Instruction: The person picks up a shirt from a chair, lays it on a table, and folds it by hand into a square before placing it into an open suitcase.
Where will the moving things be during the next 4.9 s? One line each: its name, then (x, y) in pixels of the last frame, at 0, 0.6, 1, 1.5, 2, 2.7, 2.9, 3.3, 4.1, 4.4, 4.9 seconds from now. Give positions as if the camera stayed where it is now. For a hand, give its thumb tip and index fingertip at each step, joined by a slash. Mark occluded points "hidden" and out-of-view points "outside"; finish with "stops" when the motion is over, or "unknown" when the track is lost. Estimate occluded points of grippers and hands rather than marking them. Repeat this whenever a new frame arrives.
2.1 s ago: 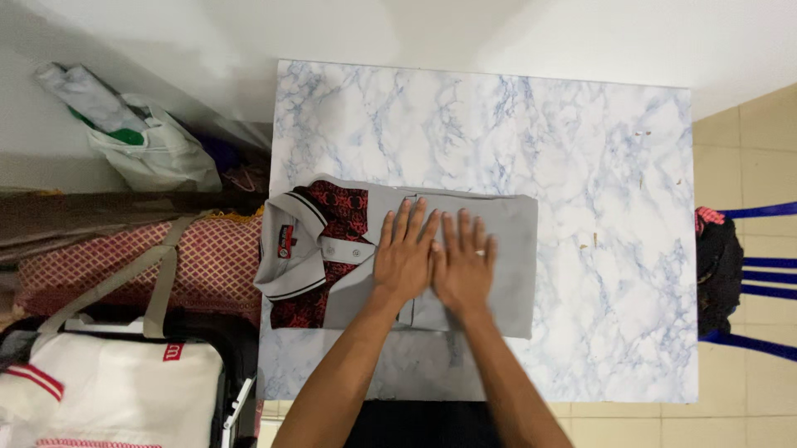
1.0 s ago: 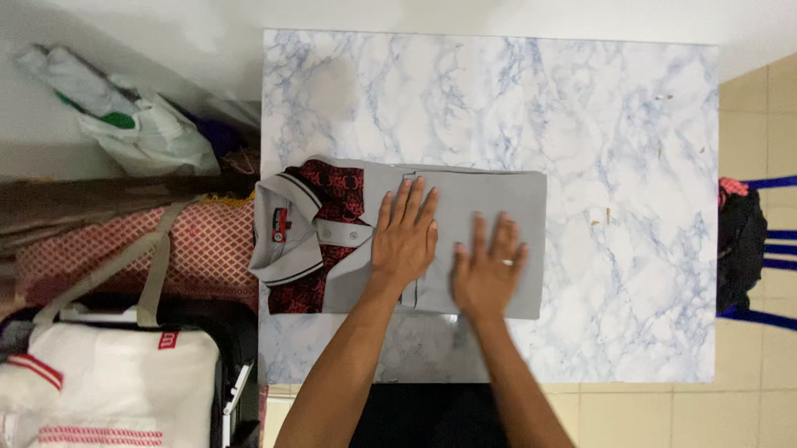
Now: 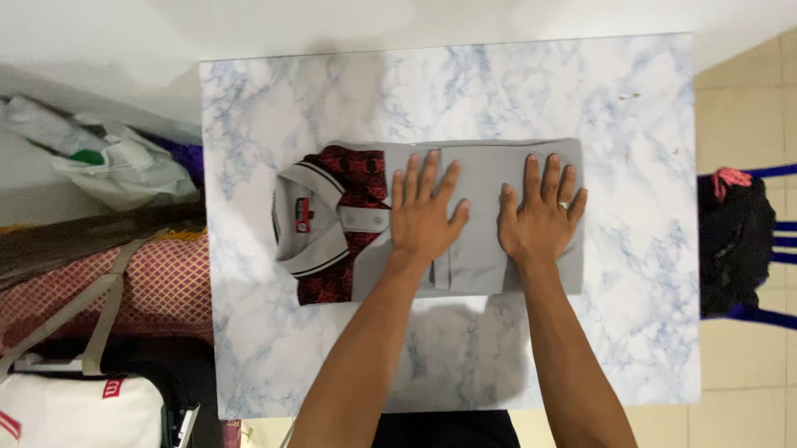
gray polo shirt with red patterned shoulders: (430, 221) (442, 260) (459, 269) (468, 263) (494, 299) (482, 301) (475, 296) (481, 290) (496, 292) (495, 308) (542, 334)
left hand: (463, 204)/(452, 162) (496, 320)/(490, 277) (518, 328)/(514, 286) (517, 230)/(504, 190) (541, 265)/(519, 229) (525, 338)/(510, 297) (521, 331)/(505, 290) (506, 232)/(466, 209) (567, 266)/(566, 231) (624, 239)/(683, 212) (634, 231)/(657, 232)
right hand: (508, 189)/(534, 159) (557, 302)/(596, 270) (531, 228)/(544, 188) (570, 234)/(580, 196) (565, 262)/(571, 226) (591, 293)/(647, 264) (590, 299)/(617, 289) (608, 309)/(617, 295) (622, 315)/(631, 298) (636, 333)/(632, 301) (671, 360)/(664, 297)

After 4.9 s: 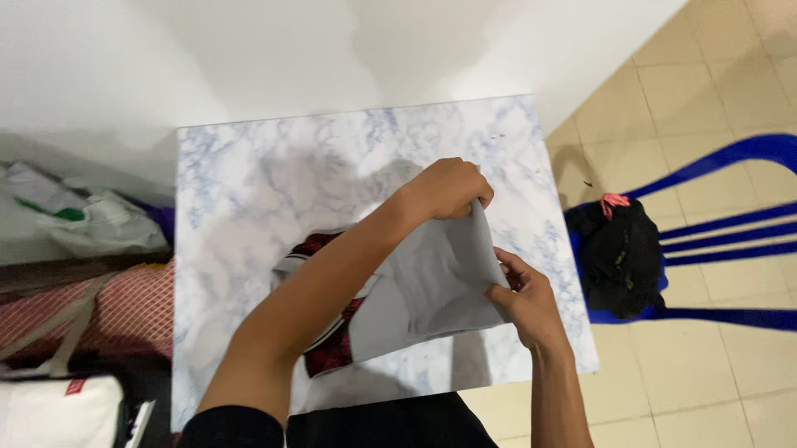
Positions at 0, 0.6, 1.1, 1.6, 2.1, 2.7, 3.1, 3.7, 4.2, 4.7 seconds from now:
gray polo shirt with red patterned shoulders: (405, 286) (332, 283) (320, 279) (331, 266) (336, 255) (336, 244) (349, 255) (359, 267) (363, 256) (359, 138)
left hand: (461, 207)/(476, 207) (296, 264)/(292, 255) (291, 288)/(277, 258) (315, 293)/(290, 255) (322, 291)/(286, 251) (324, 285)/(285, 248) (328, 285)/(295, 248) (331, 291)/(308, 251) (362, 210)/(381, 168) (306, 174)/(311, 155)
right hand: (488, 295)/(487, 254) (299, 347)/(299, 294) (334, 252)/(348, 225) (342, 239)/(352, 212) (343, 231)/(354, 199) (328, 217)/(349, 180) (376, 251)/(398, 222) (397, 277)/(435, 253) (391, 246)/(406, 236) (402, 181)/(382, 152)

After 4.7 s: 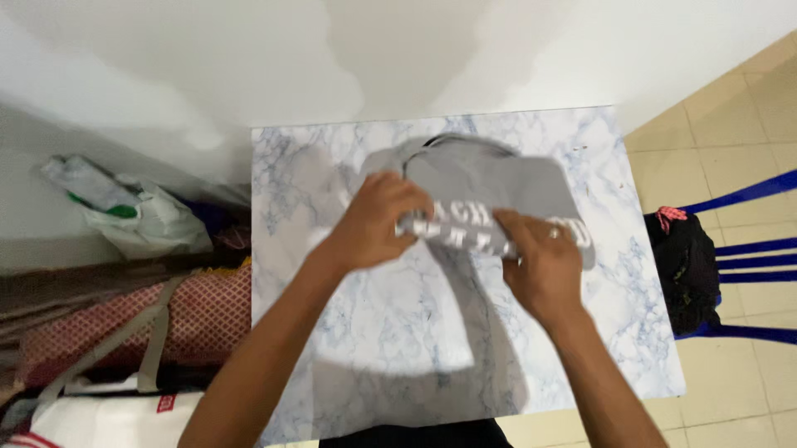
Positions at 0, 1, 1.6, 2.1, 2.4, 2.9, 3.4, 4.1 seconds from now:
gray polo shirt with red patterned shoulders: (476, 202) (432, 284) (425, 269) (421, 267) (444, 201) (434, 236) (431, 228) (433, 246)
left hand: (415, 233)/(426, 217) (410, 259)/(399, 229) (403, 239)/(385, 206) (401, 228)/(390, 210) (400, 212)/(405, 177) (376, 292)/(398, 273) (427, 257)/(413, 225) (415, 219)/(403, 186)
right hand: (515, 247)/(498, 217) (438, 271)/(446, 239) (444, 242)/(461, 211) (452, 238)/(459, 219) (492, 213)/(496, 191) (476, 304)/(462, 280) (438, 255)/(452, 226) (434, 220)/(447, 190)

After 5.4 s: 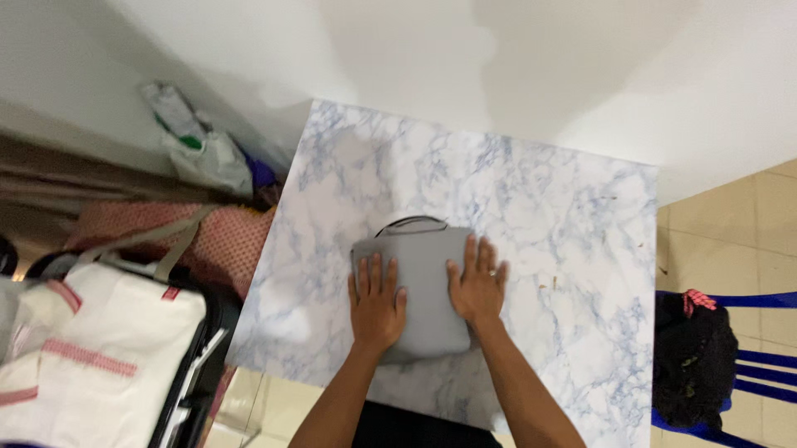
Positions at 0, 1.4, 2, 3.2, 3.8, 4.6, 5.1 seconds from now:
gray polo shirt with red patterned shoulders: (417, 292) (437, 306) (246, 366) (1, 445) outside outside outside
left hand: (402, 287)/(391, 257) (391, 329)/(351, 290) (215, 429)/(187, 387) outside outside outside outside
right hand: (444, 265)/(466, 236) (479, 293)/(490, 266) (288, 333)/(270, 290) (37, 400)/outside outside outside outside

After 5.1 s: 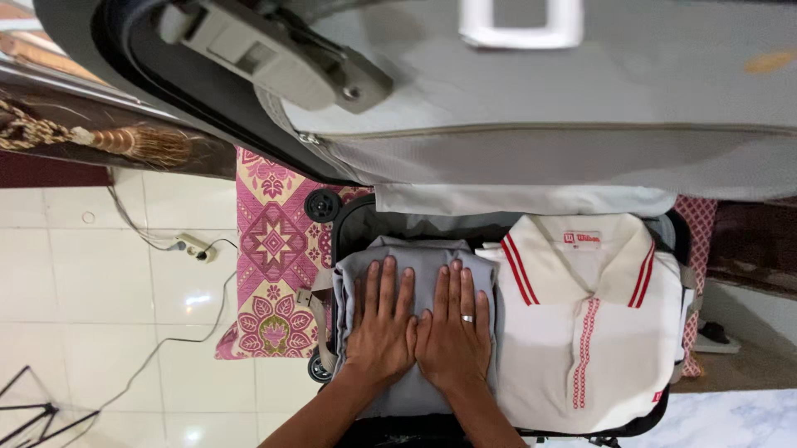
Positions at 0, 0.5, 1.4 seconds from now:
gray polo shirt with red patterned shoulders: (416, 327) (429, 336) (392, 393)
left hand: (415, 317)/(405, 269) (428, 323)/(420, 275) (520, 387)/(500, 324)
right hand: (425, 313)/(447, 270) (442, 319)/(461, 277) (570, 350)/(596, 313)

